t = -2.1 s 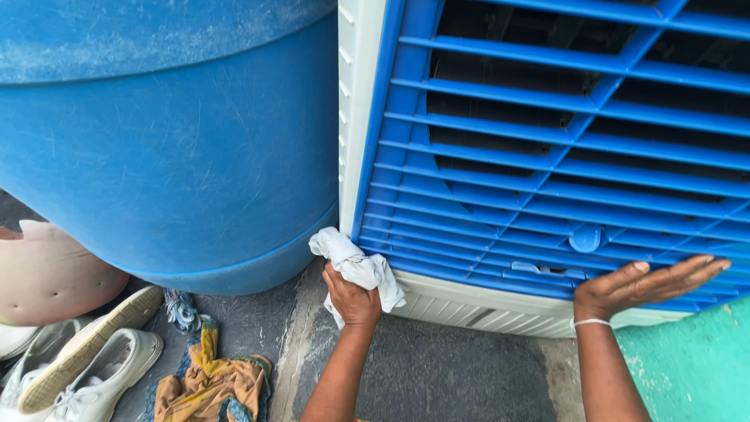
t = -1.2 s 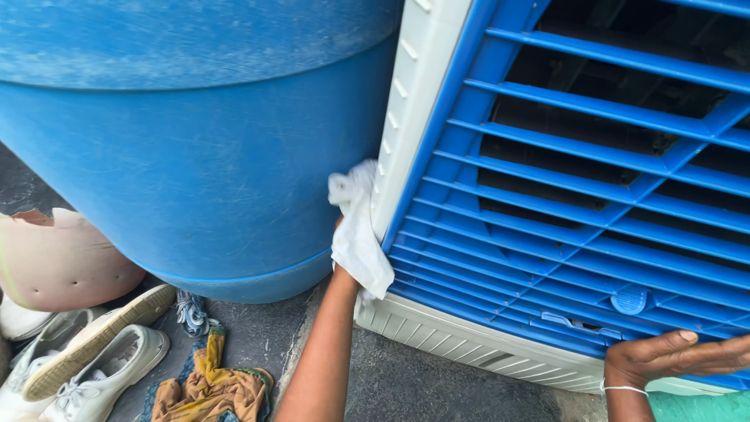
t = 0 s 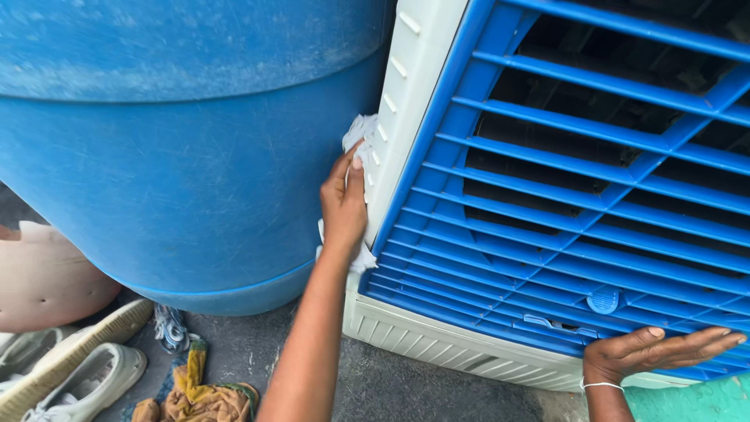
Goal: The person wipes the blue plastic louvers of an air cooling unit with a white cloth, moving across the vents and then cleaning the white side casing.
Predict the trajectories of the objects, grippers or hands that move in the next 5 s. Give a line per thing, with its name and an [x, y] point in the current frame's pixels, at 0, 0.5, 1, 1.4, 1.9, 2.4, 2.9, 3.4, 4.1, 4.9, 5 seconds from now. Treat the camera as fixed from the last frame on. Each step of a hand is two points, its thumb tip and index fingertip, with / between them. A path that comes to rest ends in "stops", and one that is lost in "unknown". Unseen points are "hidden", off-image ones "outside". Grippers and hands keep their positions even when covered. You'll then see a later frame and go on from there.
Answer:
white cloth: [361, 152] [346, 176] [345, 177] [350, 194] [353, 147] [356, 150] [343, 145] [366, 148] [375, 78] [346, 221] [368, 183]
left hand: [357, 164]/[362, 144] [366, 202]/[364, 172] [363, 207]/[366, 177] [367, 220]/[365, 189] [371, 167]/[368, 139] [370, 178]/[370, 154] [350, 165]/[350, 139] [385, 175]/[385, 150] [388, 111]/[364, 74] [347, 238]/[351, 222] [366, 216]/[363, 189]

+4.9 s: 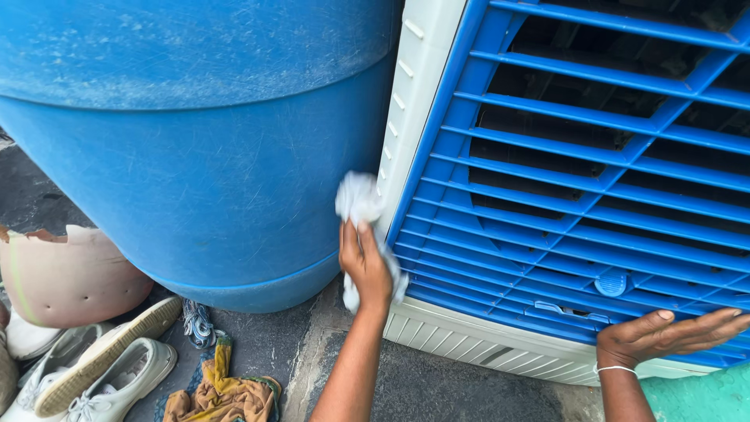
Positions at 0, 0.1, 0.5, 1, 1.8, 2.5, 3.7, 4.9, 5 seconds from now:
white cloth: [362, 209] [383, 170] [377, 224] [363, 235] [364, 245] [374, 260] [463, 231] [513, 259] [456, 254]
left hand: [364, 223]/[367, 210] [382, 200]/[378, 176] [408, 239]/[385, 227] [387, 242]/[361, 226] [357, 239]/[367, 234] [422, 270]/[377, 259] [505, 232]/[491, 216] [524, 268]/[530, 251] [478, 260]/[475, 243]
right hand: [668, 312]/[732, 311] [669, 312]/[733, 310] [665, 307]/[725, 307] [661, 310]/[726, 308] [667, 309]/[730, 307] [662, 305]/[727, 303] [672, 302]/[740, 298] stops

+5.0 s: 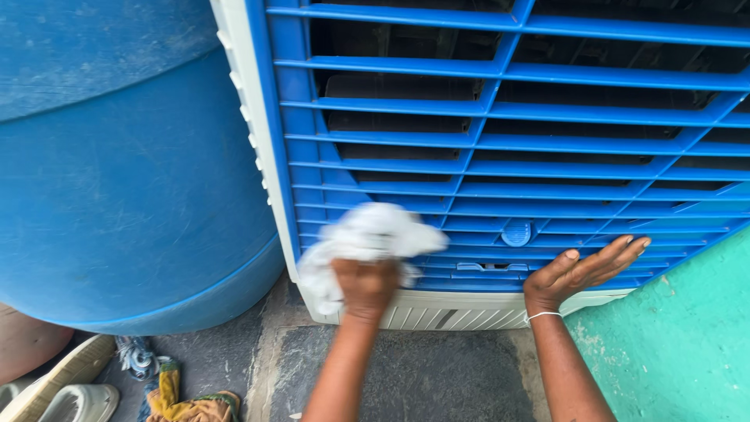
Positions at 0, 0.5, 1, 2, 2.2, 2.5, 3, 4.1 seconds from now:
white cloth: [367, 244] [371, 248] [330, 249] [330, 261] [300, 262] [403, 272] [327, 270] [319, 268]
left hand: [391, 245]/[383, 229] [400, 249]/[385, 236] [357, 255]/[345, 239] [354, 266]/[337, 250] [323, 265]/[298, 257] [418, 276]/[413, 258] [346, 277]/[330, 263] [346, 279]/[323, 266]

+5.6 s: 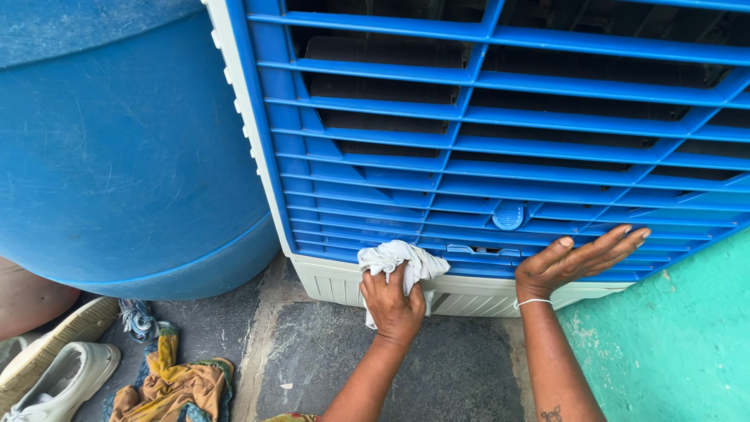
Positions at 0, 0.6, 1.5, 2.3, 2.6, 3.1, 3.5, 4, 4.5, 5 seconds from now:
white cloth: [401, 264] [281, 198] [288, 231] [303, 240] [346, 244] [256, 236] [336, 229] [317, 232] [414, 247] [243, 210]
left hand: [412, 284]/[403, 258] [329, 212]/[291, 192] [319, 243]/[294, 227] [322, 245]/[317, 238] [362, 248]/[333, 237] [279, 235]/[244, 236] [375, 230]/[344, 228] [348, 243]/[325, 226] [433, 258]/[417, 238] [285, 210]/[248, 208]

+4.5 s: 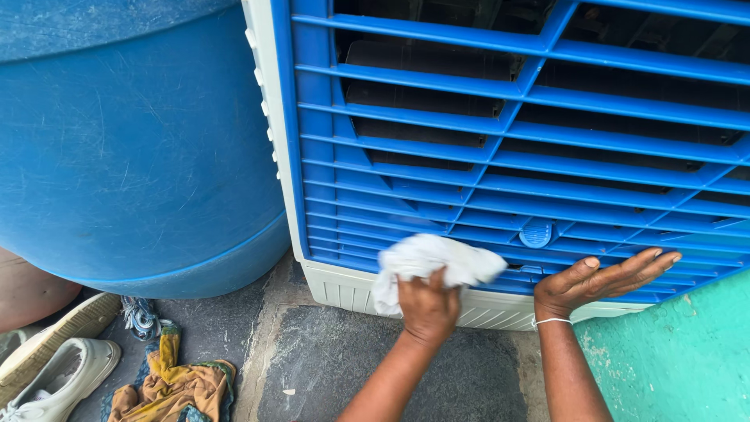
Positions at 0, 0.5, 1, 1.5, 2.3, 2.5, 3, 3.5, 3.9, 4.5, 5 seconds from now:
white cloth: [431, 264] [258, 221] [429, 232] [321, 224] [328, 249] [411, 263] [319, 251] [342, 252] [349, 260] [432, 286] [510, 315]
left hand: [450, 276]/[436, 255] [303, 223]/[264, 219] [453, 244]/[438, 223] [347, 229]/[320, 218] [349, 255]/[320, 243] [422, 269]/[414, 252] [332, 261]/[302, 241] [363, 255]/[332, 250] [365, 265]/[322, 257] [449, 309]/[434, 284] [501, 322]/[511, 279]

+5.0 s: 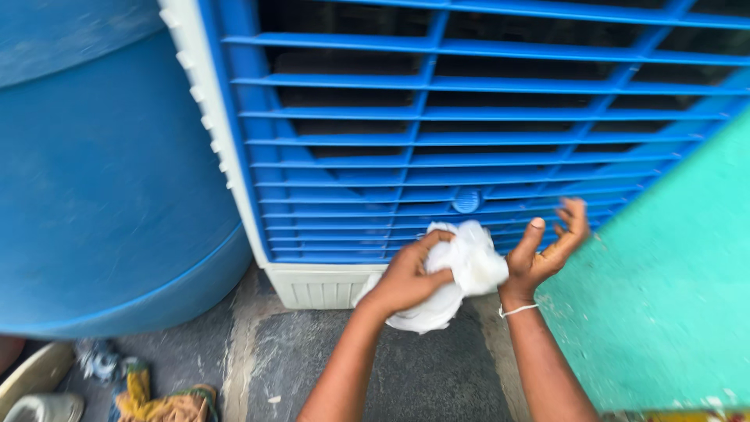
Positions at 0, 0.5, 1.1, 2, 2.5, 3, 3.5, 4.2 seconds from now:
white cloth: [457, 270] [551, 244] [611, 205] [604, 213] [390, 242] [590, 226] [452, 240] [525, 239]
left hand: [450, 276]/[453, 240] [492, 258]/[496, 232] [362, 200]/[354, 168] [361, 214]/[352, 185] stops
right hand: [533, 223]/[571, 202] [536, 253]/[604, 246] [581, 203]/[622, 201] [576, 226]/[610, 215] [393, 259]/[393, 243] [563, 240]/[593, 223] [448, 263]/[457, 238] [504, 246]/[536, 234]

